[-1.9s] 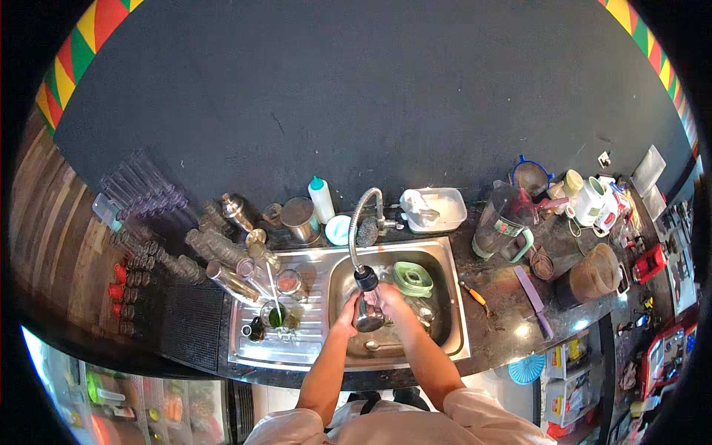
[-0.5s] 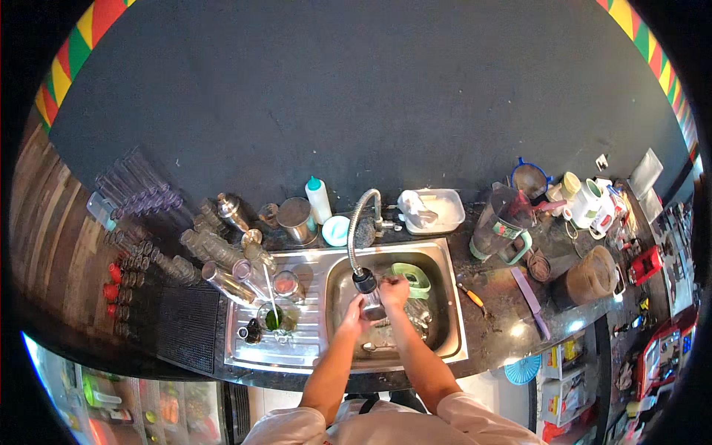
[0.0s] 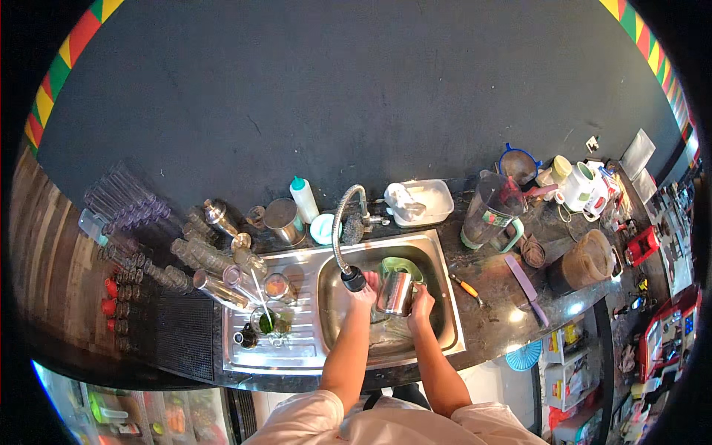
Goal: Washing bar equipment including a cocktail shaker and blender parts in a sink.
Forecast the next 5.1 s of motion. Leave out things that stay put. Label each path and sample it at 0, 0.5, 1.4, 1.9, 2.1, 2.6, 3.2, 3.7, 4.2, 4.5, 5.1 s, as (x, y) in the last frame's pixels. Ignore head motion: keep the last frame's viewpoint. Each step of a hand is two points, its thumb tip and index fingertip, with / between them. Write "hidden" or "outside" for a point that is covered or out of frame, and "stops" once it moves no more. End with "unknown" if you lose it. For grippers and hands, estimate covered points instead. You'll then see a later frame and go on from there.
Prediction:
stainless steel pitcher: (396, 293) (376, 305) (376, 312) (372, 302) (372, 301) (362, 303) (386, 292) (368, 305) (375, 299) stops
left hand: (343, 276)/(358, 274) (346, 298)/(355, 295) (353, 310)/(357, 297) (356, 287)/(360, 291) (358, 291)/(364, 291) (347, 292)/(354, 295) (361, 277)/(368, 283) (343, 301)/(352, 306) (346, 308)/(345, 294) (344, 309)/(347, 296) (336, 308)/(343, 299)
right hand: (418, 284)/(413, 290) (390, 282)/(390, 289) (388, 286)/(381, 287) (395, 283)/(388, 282) (392, 284)/(384, 283) (360, 294)/(368, 292) (385, 282)/(392, 286) (367, 294)/(366, 298) (369, 311)/(383, 281) (364, 311)/(378, 281) (365, 306)/(386, 282)

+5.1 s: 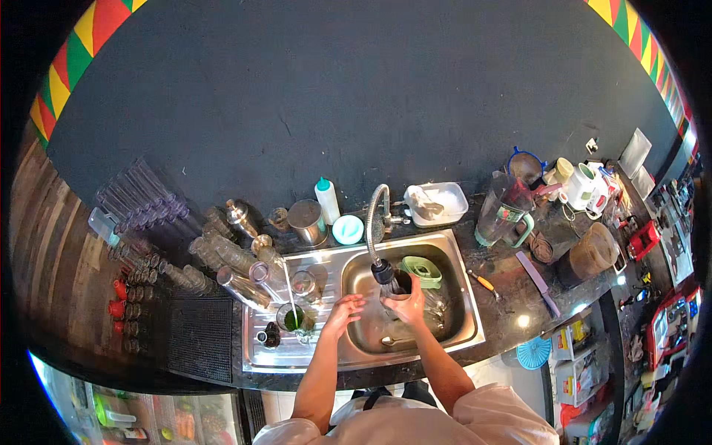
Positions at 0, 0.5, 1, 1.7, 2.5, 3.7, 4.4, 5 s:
left hand: (356, 306)/(362, 298) (355, 305)/(361, 297) (364, 297)/(369, 290) (405, 302)/(387, 280) (391, 285)/(396, 283) (374, 289)/(381, 289) (386, 273)/(396, 280) (360, 290)/(368, 287)
right hand: (386, 301)/(405, 278) (379, 295)/(404, 274) (381, 297)/(405, 274) (396, 313)/(396, 279) (413, 275)/(408, 281) (395, 284)/(393, 288) (410, 275)/(400, 285) (381, 308)/(390, 280)

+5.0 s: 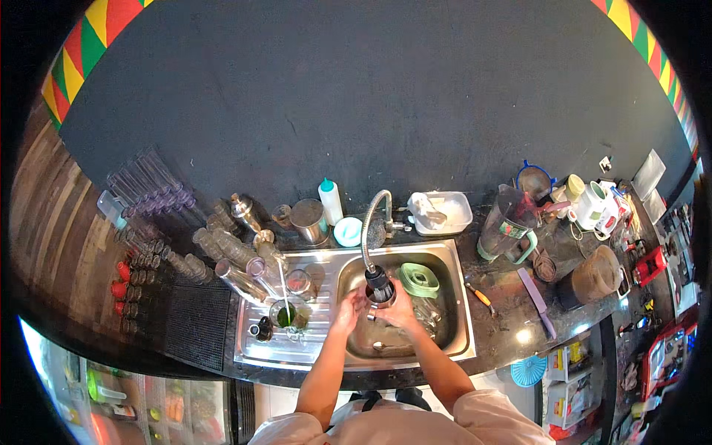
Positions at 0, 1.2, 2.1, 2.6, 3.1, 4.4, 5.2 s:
stainless steel pitcher: (380, 297) (383, 321) (378, 342) (348, 329) (325, 286) (296, 251) (298, 254)
left hand: (355, 292)/(364, 291) (378, 305)/(371, 316) (381, 326)/(366, 313) (342, 305)/(348, 300) (289, 308)/(291, 285) (204, 306)/(205, 300) (376, 337)/(376, 332)
right hand: (373, 313)/(385, 285) (384, 299)/(378, 309) (385, 324)/(381, 334) (348, 343)/(372, 312) (329, 302)/(350, 265) (306, 251)/(319, 240) (420, 299)/(426, 288)

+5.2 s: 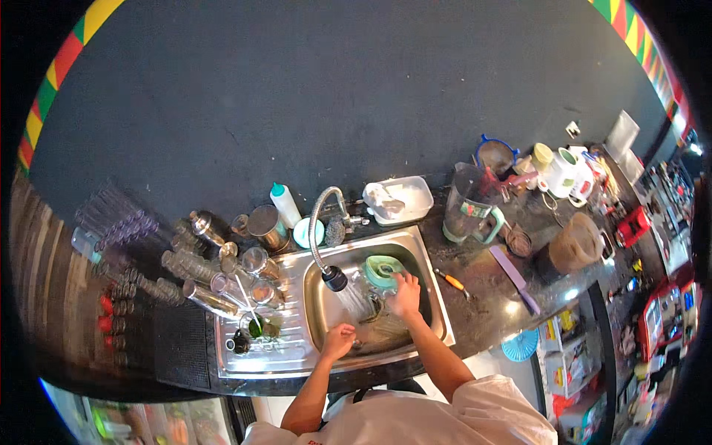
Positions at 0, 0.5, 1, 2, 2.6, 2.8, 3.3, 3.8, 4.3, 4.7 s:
green blender lid: (384, 271) (376, 298) (351, 304) (362, 299) (348, 301) (364, 308) (345, 302) (364, 324) (379, 313) (377, 302)
soapy white dishcloth: (383, 201) (383, 201) (383, 201) (383, 201) (383, 201) (383, 201) (383, 201) (380, 195) (391, 208) (401, 267)
left hand: (353, 335)/(353, 329) (363, 314)/(365, 310) (350, 314)/(348, 304) (333, 295)/(341, 291) (319, 295)/(334, 290) (341, 291)/(362, 299) (336, 319)/(346, 309) (347, 336)/(353, 330) (368, 326)/(356, 308) (373, 311)/(377, 302)
right hand: (392, 290)/(396, 279) (389, 321)/(390, 311) (381, 267)/(375, 263) (379, 276)/(370, 282) (363, 286)/(361, 286) (381, 304)/(381, 294) (374, 253)/(369, 244) (382, 200)/(383, 185) (394, 205)/(394, 199) (412, 277)/(403, 264)

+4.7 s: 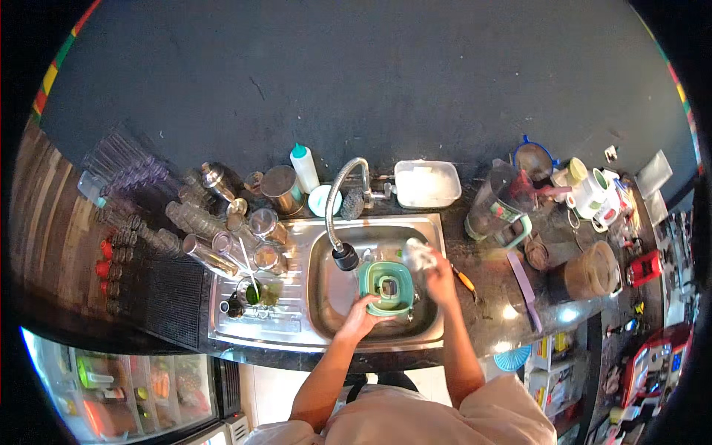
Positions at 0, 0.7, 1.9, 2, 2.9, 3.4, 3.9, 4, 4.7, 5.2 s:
green blender lid: (387, 288) (364, 302) (368, 290) (359, 290) (357, 290) (371, 286) (369, 277) (381, 288) (377, 289) (386, 293)
soapy white dishcloth: (418, 256) (360, 298) (383, 314) (373, 315) (386, 289) (398, 286) (394, 282) (401, 278) (406, 268) (414, 272)
left hand: (380, 296)/(385, 287) (353, 319)/(365, 305) (361, 310)/(357, 290) (360, 310)/(355, 290) (343, 299)/(345, 286) (367, 298)/(357, 286) (366, 293)/(365, 287) (367, 297)/(360, 281) (366, 285)/(371, 280) (370, 278)/(379, 273)
right hand: (427, 269)/(421, 254) (368, 325)/(362, 314) (380, 305)/(378, 303) (375, 306)/(369, 304) (389, 292)/(391, 279) (397, 292)/(405, 281) (393, 286)/(401, 275) (398, 282)/(406, 272) (391, 286)/(389, 278) (399, 273)/(415, 264)

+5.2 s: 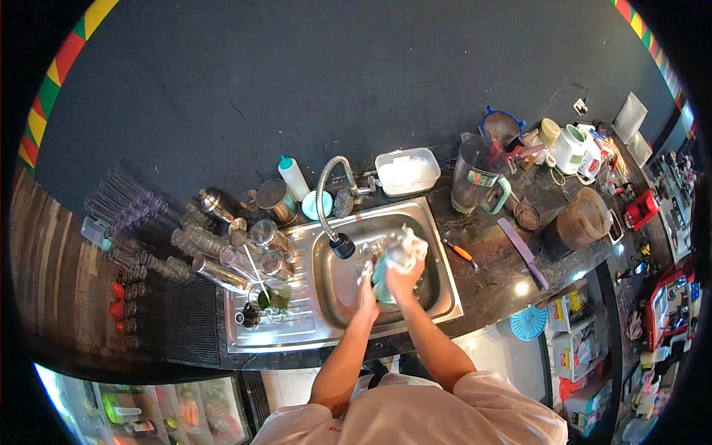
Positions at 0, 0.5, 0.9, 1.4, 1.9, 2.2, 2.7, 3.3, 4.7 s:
green blender lid: (385, 278) (377, 272) (382, 266) (390, 279) (383, 267) (386, 271) (383, 273) (368, 272) (374, 279)
soapy white dishcloth: (405, 251) (384, 264) (396, 287) (403, 252) (388, 279) (385, 263) (404, 270) (386, 277) (369, 289)
left hand: (367, 267)/(375, 261) (366, 270)/(380, 264) (359, 270)/(370, 263) (368, 276)/(378, 274) (358, 284)/(368, 272) (373, 277)/(376, 268) (372, 283)/(378, 276) (365, 286)/(369, 280) (354, 276)/(361, 271)
right hand: (392, 255)/(404, 244) (377, 271)/(384, 257) (386, 291)/(387, 282) (397, 265)/(406, 252) (376, 294)/(383, 275) (389, 271)/(386, 255) (406, 273)/(406, 260) (384, 288)/(381, 275) (382, 297)/(384, 290)

